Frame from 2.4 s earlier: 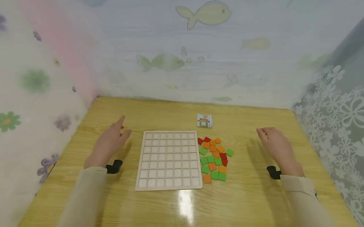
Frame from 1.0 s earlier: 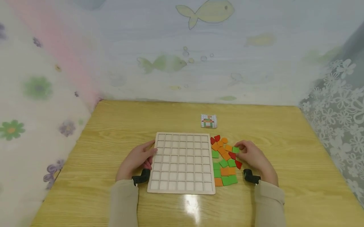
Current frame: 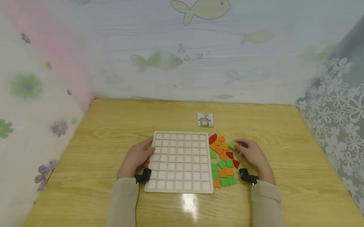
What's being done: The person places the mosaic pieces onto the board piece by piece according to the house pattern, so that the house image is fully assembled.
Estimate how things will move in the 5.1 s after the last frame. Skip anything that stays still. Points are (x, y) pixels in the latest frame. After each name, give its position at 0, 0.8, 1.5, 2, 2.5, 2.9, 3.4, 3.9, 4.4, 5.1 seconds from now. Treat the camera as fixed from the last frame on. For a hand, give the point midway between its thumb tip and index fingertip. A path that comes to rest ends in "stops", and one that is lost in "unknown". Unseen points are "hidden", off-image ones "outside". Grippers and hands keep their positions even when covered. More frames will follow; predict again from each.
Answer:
green square tile: (233, 145) (216, 144) (180, 163) (170, 173) (162, 181) stops
right hand: (232, 143) (214, 142) (179, 161) (170, 171) (163, 178) (161, 181) (162, 182) (170, 172) (187, 158) (208, 152)

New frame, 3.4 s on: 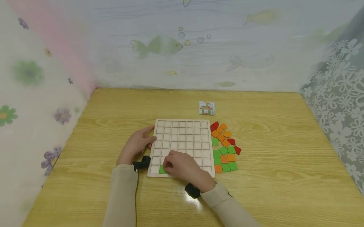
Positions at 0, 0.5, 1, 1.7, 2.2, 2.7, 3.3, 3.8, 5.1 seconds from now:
green square tile: (215, 141) (215, 141) (215, 141) (215, 141) (214, 142) (215, 142) (214, 139) (206, 141) (164, 163)
right hand: (164, 169) (171, 159) (188, 146) (209, 141) (212, 143) (213, 142) (208, 139) (200, 139) (161, 161)

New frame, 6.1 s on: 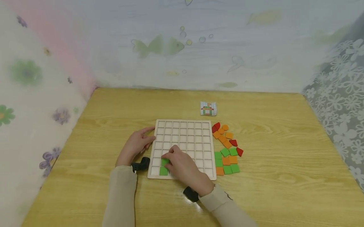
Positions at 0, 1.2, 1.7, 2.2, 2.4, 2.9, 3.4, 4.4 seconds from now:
right hand: (162, 161) (165, 158) (191, 147) (210, 143) (214, 144) (221, 148) (223, 152) (220, 149)

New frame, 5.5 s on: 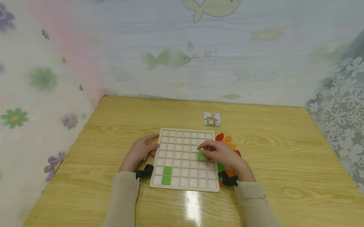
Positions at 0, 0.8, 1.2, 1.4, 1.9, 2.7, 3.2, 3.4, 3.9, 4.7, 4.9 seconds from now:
green square tile: (202, 154) (184, 157) (176, 158) (171, 159) (168, 162) stops
right hand: (198, 152) (180, 154) (172, 155) (169, 155) (166, 159) (175, 151) (198, 150) (206, 147) (222, 142) (229, 146) (229, 145)

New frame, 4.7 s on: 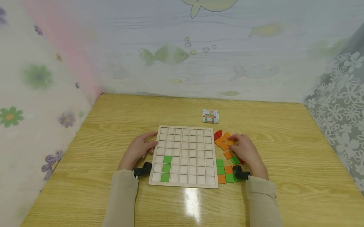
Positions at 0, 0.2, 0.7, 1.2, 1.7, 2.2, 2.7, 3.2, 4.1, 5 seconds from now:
orange square tile: (230, 143) (230, 142) (229, 143) (218, 144) (197, 152) (180, 166) (174, 176) (175, 178) (178, 174) (178, 174)
right hand: (227, 143) (228, 142) (227, 141) (216, 141) (194, 151) (177, 164) (170, 174) (171, 174) (193, 154) (221, 146)

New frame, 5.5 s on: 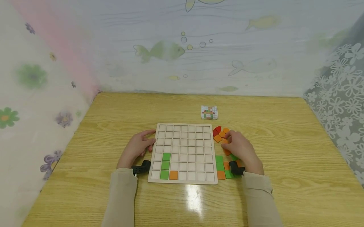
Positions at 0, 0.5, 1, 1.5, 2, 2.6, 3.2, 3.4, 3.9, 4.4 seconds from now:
wooden grid board: (183, 153) (183, 153) (183, 153) (183, 153) (183, 153) (184, 150) (184, 145) stops
orange square tile: (225, 141) (227, 141) (218, 139) (204, 147) (195, 155) (187, 159) (184, 164) stops
right hand: (222, 142) (223, 141) (215, 142) (201, 149) (193, 156) (184, 160) (181, 164) stops

